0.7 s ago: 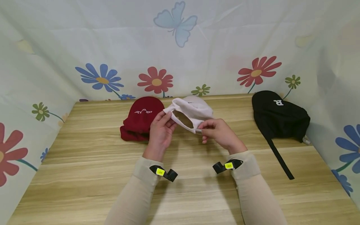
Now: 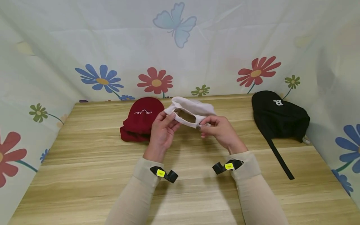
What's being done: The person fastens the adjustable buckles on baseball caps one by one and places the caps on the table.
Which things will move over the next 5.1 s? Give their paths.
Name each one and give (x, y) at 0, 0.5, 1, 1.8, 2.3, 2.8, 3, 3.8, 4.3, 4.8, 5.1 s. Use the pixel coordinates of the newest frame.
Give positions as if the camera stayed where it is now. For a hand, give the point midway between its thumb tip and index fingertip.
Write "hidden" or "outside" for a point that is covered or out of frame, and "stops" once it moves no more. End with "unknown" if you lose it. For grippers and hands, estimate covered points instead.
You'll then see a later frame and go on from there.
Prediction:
left hand: (170, 112) (169, 112) (170, 112) (172, 113) (173, 113) (174, 114) (174, 114) (176, 115) stops

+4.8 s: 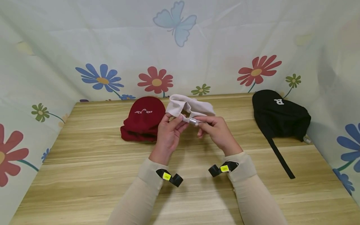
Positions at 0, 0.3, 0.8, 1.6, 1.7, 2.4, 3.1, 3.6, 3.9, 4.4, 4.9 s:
white baseball cap: (190, 108) (190, 108) (190, 108) (190, 109) (190, 110) (190, 111) (191, 115) (194, 115) (198, 113) (200, 113) (198, 117)
left hand: (177, 114) (178, 114) (179, 115) (178, 114) (177, 113) (176, 112) (173, 113) (164, 112) (170, 115) (179, 117) (176, 121)
right hand: (192, 121) (192, 121) (193, 122) (196, 119) (200, 118) (208, 117) (208, 118) (213, 114) (215, 111) (217, 108) (211, 112)

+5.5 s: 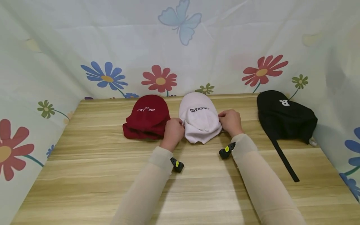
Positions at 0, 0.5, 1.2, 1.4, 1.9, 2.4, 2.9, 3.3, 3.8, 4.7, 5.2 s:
white baseball cap: (200, 118) (199, 118) (202, 120) (204, 120) (208, 119) stops
black baseball cap: (286, 117) (286, 117) (286, 117) (286, 117) (286, 117) (286, 117) (286, 117) (286, 117) (286, 117) (287, 118) (278, 117)
left hand: (179, 127) (179, 124) (179, 123) (179, 123) (179, 123) (177, 118) (188, 111) (216, 113) (232, 127) (236, 134) (236, 136)
right hand: (213, 116) (214, 116) (216, 115) (220, 114) (241, 114) (271, 114) (294, 115) (304, 121) (305, 126) (301, 128) (290, 126)

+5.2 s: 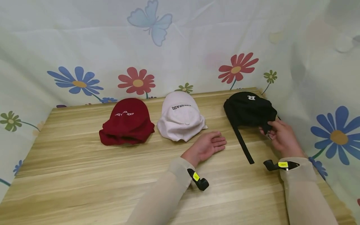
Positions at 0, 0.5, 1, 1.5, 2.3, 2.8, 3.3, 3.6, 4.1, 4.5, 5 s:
black baseball cap: (250, 111) (244, 114) (242, 115) (241, 109) (216, 88) (182, 99) (178, 117) (179, 127) (177, 131) (177, 133) (179, 125)
left hand: (216, 133) (217, 128) (218, 123) (213, 113) (184, 94) (154, 106) (151, 123) (153, 133) (149, 138) (150, 136) (151, 130)
right hand: (263, 119) (259, 122) (257, 126) (254, 121) (234, 101) (203, 114) (199, 132) (200, 140) (204, 151) (199, 159) (196, 158)

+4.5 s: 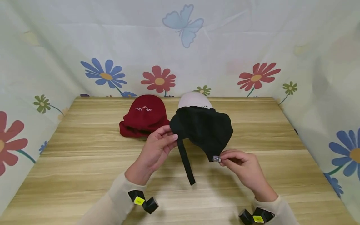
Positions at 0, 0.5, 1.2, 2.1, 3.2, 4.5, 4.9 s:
black baseball cap: (202, 129) (206, 122) (204, 117) (203, 106) (205, 101) (200, 96) (200, 97)
left hand: (173, 131) (175, 125) (177, 124) (173, 131) (176, 119) (174, 101) (175, 103)
right hand: (217, 158) (215, 156) (209, 146) (209, 129) (209, 123) (201, 120) (200, 122)

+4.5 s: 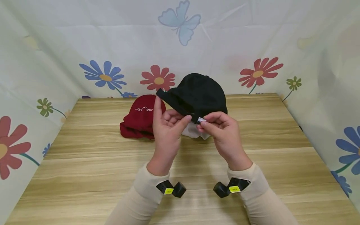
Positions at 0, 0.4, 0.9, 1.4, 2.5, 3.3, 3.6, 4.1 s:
left hand: (171, 103) (172, 105) (176, 106) (178, 107) (179, 107) (178, 108) (180, 108) (171, 105)

